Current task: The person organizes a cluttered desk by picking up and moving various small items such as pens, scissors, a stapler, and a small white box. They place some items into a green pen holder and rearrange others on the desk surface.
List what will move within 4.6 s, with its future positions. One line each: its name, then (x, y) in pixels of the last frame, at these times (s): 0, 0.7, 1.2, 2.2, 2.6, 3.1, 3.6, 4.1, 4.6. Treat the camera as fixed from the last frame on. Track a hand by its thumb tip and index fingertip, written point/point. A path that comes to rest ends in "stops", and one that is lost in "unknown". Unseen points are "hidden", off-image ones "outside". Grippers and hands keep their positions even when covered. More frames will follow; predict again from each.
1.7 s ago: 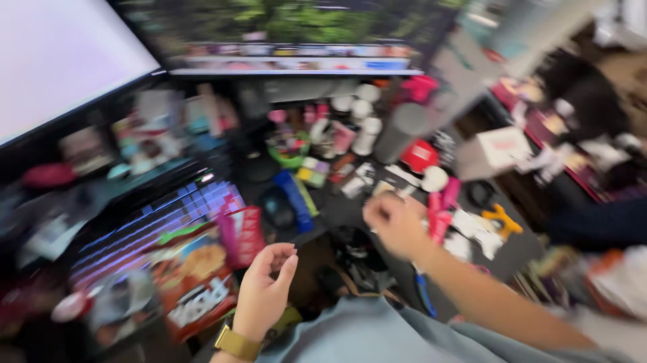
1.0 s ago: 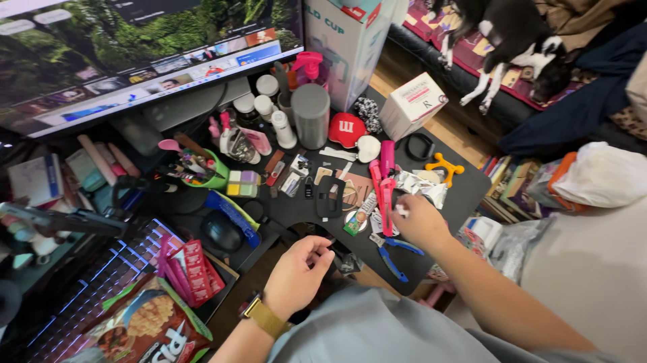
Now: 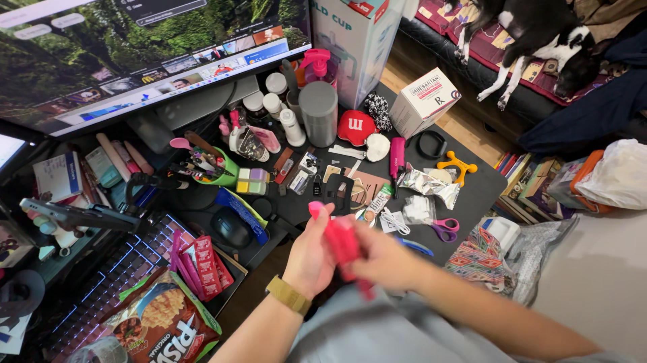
pink and red long plastic clips: (342, 245) (324, 258) (335, 245) (316, 237) (309, 228) (306, 223) (281, 230) (278, 236) (276, 234)
blue-handled pliers: (414, 247) (396, 256) (376, 262) (324, 264) (325, 259) (321, 269) (304, 268) (301, 278) (308, 274)
magenta utility lighter: (397, 157) (397, 157) (397, 157) (391, 149) (369, 169) (329, 228) (306, 238) (304, 247) (307, 244)
left hand: (320, 213)/(336, 211) (337, 237)/(344, 239) (359, 242)/(353, 242) (327, 229)/(333, 228) (324, 219)/(328, 214) (332, 229)/(336, 221) (307, 233)/(310, 224) (306, 242)/(308, 234) (308, 242)/(310, 230)
right hand: (353, 268)/(342, 227) (411, 260)/(406, 246) (392, 257)/(389, 242) (382, 171)/(398, 154) (367, 186)/(381, 173) (334, 261)/(341, 239) (454, 157)/(459, 144) (432, 163)/(439, 152) (381, 197)/(377, 188)

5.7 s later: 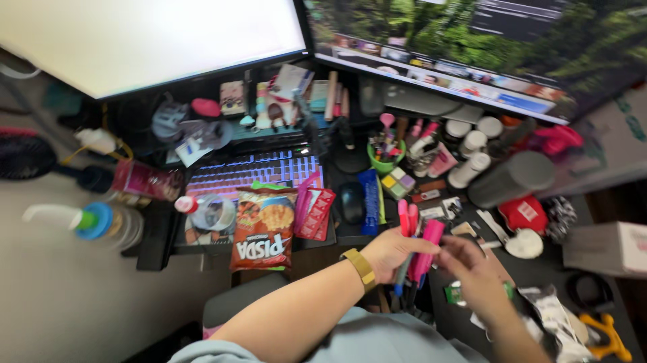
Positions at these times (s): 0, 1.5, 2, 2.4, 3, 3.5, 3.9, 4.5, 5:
pink and red long plastic clips: (408, 226) (344, 234) (313, 225) (246, 246) (233, 265) (240, 242) (258, 230) (283, 232) (280, 237)
blue-handled pliers: (404, 270) (345, 279) (320, 272) (270, 290) (250, 300) (253, 283) (266, 273) (288, 278) (286, 284)
magenta utility lighter: (428, 248) (366, 257) (339, 245) (277, 256) (261, 275) (265, 256) (281, 246) (305, 252) (302, 258)
small black hair claw clip: hidden hidden hidden hidden hidden hidden (463, 112) (440, 138) (417, 128)
left hand: (436, 247)/(435, 242) (371, 261)/(376, 242) (338, 245)/(345, 232) (274, 258)/(284, 244) (255, 276)/(268, 262) (261, 256)/(272, 241) (279, 246)/(291, 237) (304, 252)/(316, 236) (300, 258)/(312, 248)
right hand: (447, 253)/(443, 241) (397, 248)/(379, 230) (324, 193)/(318, 186) (266, 164)/(265, 145) (264, 148)/(261, 125) (240, 128)/(248, 110) (507, 116)/(477, 100) (454, 133)/(444, 133) (423, 131)/(417, 135)

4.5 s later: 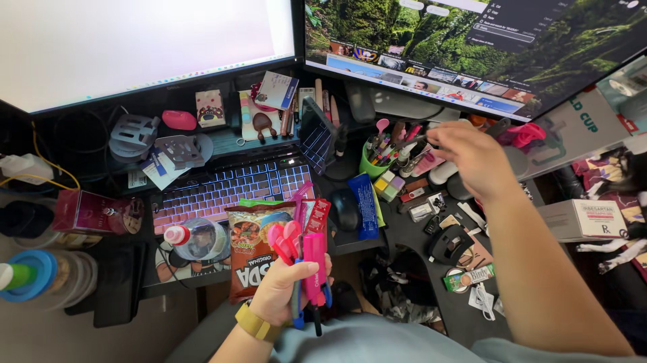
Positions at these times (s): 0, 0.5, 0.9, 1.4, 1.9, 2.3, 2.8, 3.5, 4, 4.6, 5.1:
pink and red long plastic clips: (286, 247) (281, 253) (283, 253) (286, 251) (311, 234) (356, 229) (393, 238) (381, 236) (412, 230) (404, 234) (390, 231)
blue-handled pliers: (300, 296) (297, 303) (297, 304) (299, 304) (319, 288) (356, 282) (392, 290) (384, 291) (417, 286) (410, 289) (396, 283)
magenta utility lighter: (314, 265) (309, 272) (310, 274) (313, 272) (335, 260) (374, 259) (410, 270) (400, 267) (431, 263) (422, 266) (408, 261)
black plastic handle-shaped piece: (451, 245) (451, 245) (451, 245) (451, 245) (451, 245) (451, 245) (451, 245) (455, 247) (434, 256) (447, 267) (434, 264)
small black hair claw clip: (433, 137) (409, 128) (422, 114) (377, 124) (404, 130) stops
left hand: (315, 266)/(321, 246) (309, 272)/(317, 260) (312, 272)/(318, 257) (313, 271)/(321, 260) (335, 259)/(341, 243) (377, 259)/(381, 250) (414, 269)/(416, 261) (403, 267)/(403, 253) (435, 266)/(435, 258) (425, 266)/(427, 263) (413, 262)/(414, 257)
right hand: (446, 132)/(434, 132) (416, 131)/(407, 134) (442, 113)/(429, 115) (373, 132)/(372, 129) (527, 183)/(520, 183) (506, 292)/(515, 288) (470, 282)/(475, 278) (479, 251)/(477, 254) (447, 269)/(447, 272) (469, 249)/(484, 247) (468, 252)/(473, 256)

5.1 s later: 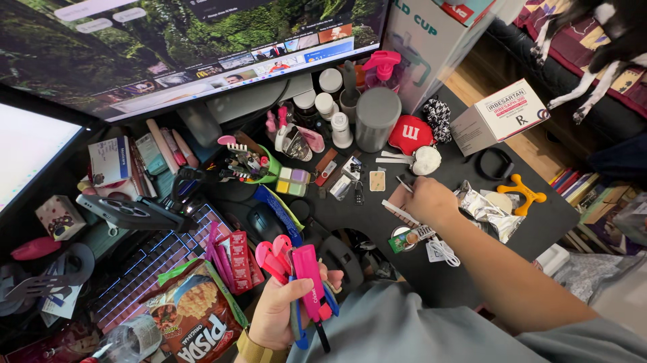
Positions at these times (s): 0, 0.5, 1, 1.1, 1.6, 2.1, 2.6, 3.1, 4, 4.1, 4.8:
pink and red long plastic clips: (276, 261) (273, 261) (265, 268) (267, 267) (263, 263) (269, 258) (266, 265) (266, 262) (255, 273) stops
blue-handled pliers: (300, 315) (297, 315) (290, 320) (291, 319) (287, 315) (294, 311) (293, 318) (292, 314) (284, 325) stops
magenta utility lighter: (308, 280) (305, 279) (298, 285) (299, 284) (296, 279) (303, 276) (299, 283) (300, 280) (291, 289) stops
black plastic handle-shaped piece: (342, 262) (337, 262) (329, 270) (330, 269) (325, 266) (334, 262) (332, 265) (332, 266) (321, 273) stops
white paper strips: (393, 157) (393, 160) (386, 162) (385, 165) (411, 168) (389, 208) (388, 202) (431, 186) (390, 190) (388, 191) (412, 174)
left hand: (310, 283)/(318, 268) (306, 282)/(312, 260) (298, 287)/(309, 272) (300, 286)/(308, 269) (296, 283)/(304, 266) (303, 279)/(311, 261) (299, 283)/(308, 269) (301, 281)/(307, 265) (291, 291)/(299, 275) stops
right hand: (409, 194)/(418, 193) (405, 178)/(411, 174) (403, 175)/(402, 167) (398, 175)/(398, 167) (408, 168)/(404, 168) (393, 221)/(406, 203) (403, 226)/(399, 194) (427, 198)/(437, 191) (408, 208)/(384, 188) (406, 204)/(380, 187) (417, 191)/(415, 181)

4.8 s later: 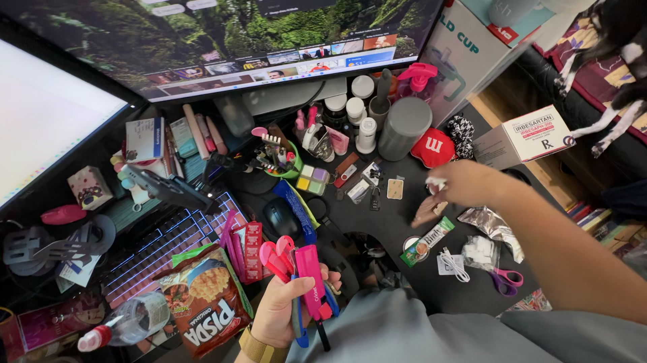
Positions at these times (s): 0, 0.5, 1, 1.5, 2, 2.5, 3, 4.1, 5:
pink and red long plastic clips: (279, 261) (287, 245) (288, 241) (269, 258) (259, 242) (261, 257) (304, 318) outside outside
blue-handled pliers: (301, 314) (308, 295) (309, 285) (289, 281) (282, 280) (286, 301) outside outside outside
magenta utility lighter: (311, 280) (318, 264) (320, 257) (297, 266) (291, 254) (293, 267) (343, 327) outside outside
black plastic handle-shaped piece: (341, 270) (347, 255) hidden hidden hidden hidden hidden outside hidden
white paper strips: (435, 184) (462, 161) (390, 180) (363, 164) (366, 171) (352, 197) (406, 223) (622, 313) (642, 302)
pink card with bobby pins: (430, 209) (445, 184) stops
left hand: (311, 282)/(320, 269) (319, 263)/(326, 254) (321, 260)/(329, 249) (298, 272)/(306, 260) (289, 254)/(296, 243) (292, 269)/(301, 256) (344, 332)/(347, 314) outside outside
right hand: (438, 201)/(437, 191) (454, 176)/(455, 170) (399, 188)/(397, 176) (366, 167)/(370, 161) (363, 177)/(376, 167) (346, 203)/(350, 192) (397, 231)/(400, 216) (605, 316)/(602, 310) (620, 313)/(613, 306)

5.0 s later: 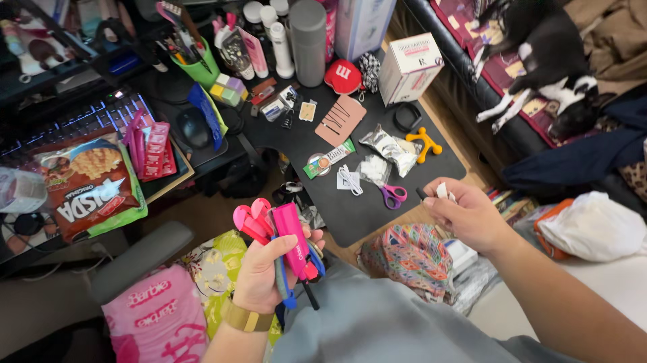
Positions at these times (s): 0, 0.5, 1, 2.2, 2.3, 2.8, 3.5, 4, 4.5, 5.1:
pink and red long plastic clips: (256, 224) (265, 231) (276, 241) (230, 253) (223, 255) (162, 280) (200, 206) (324, 76) (347, 47) (307, 75)
blue-handled pliers: (285, 277) (299, 284) (307, 295) (270, 307) (263, 308) (203, 338) (235, 271) (338, 132) (356, 99) (325, 123)
magenta utility lighter: (293, 239) (304, 246) (314, 255) (274, 265) (268, 267) (210, 291) (246, 225) (357, 100) (373, 74) (337, 95)
white paper strips: (444, 192) (398, 200) (389, 221) (326, 218) (315, 219) (273, 239) (352, 157) (479, 64) (447, 59) hidden
white medicine box: (409, 69) (409, 69) (409, 69) (409, 69) (409, 69) (409, 69) (409, 69) (409, 69) (424, 66) (413, 71)
left hand: (292, 236)/(299, 224) (304, 246)/(312, 235) (313, 253)/(317, 236) (273, 265)/(279, 246) (265, 268)/(273, 249) (206, 292)/(215, 271) (252, 227)/(258, 205) (364, 98)/(362, 80) (385, 68)/(381, 64) (345, 89)/(342, 88)
right hand: (428, 201)/(426, 198) (389, 214)/(384, 210) (379, 235)/(378, 233) (321, 232)/(319, 233) (312, 233)/(310, 235) (264, 260)/(264, 257) (337, 172)/(337, 165) (464, 77)/(460, 70) (441, 67)/(454, 56) (439, 75)/(432, 55)

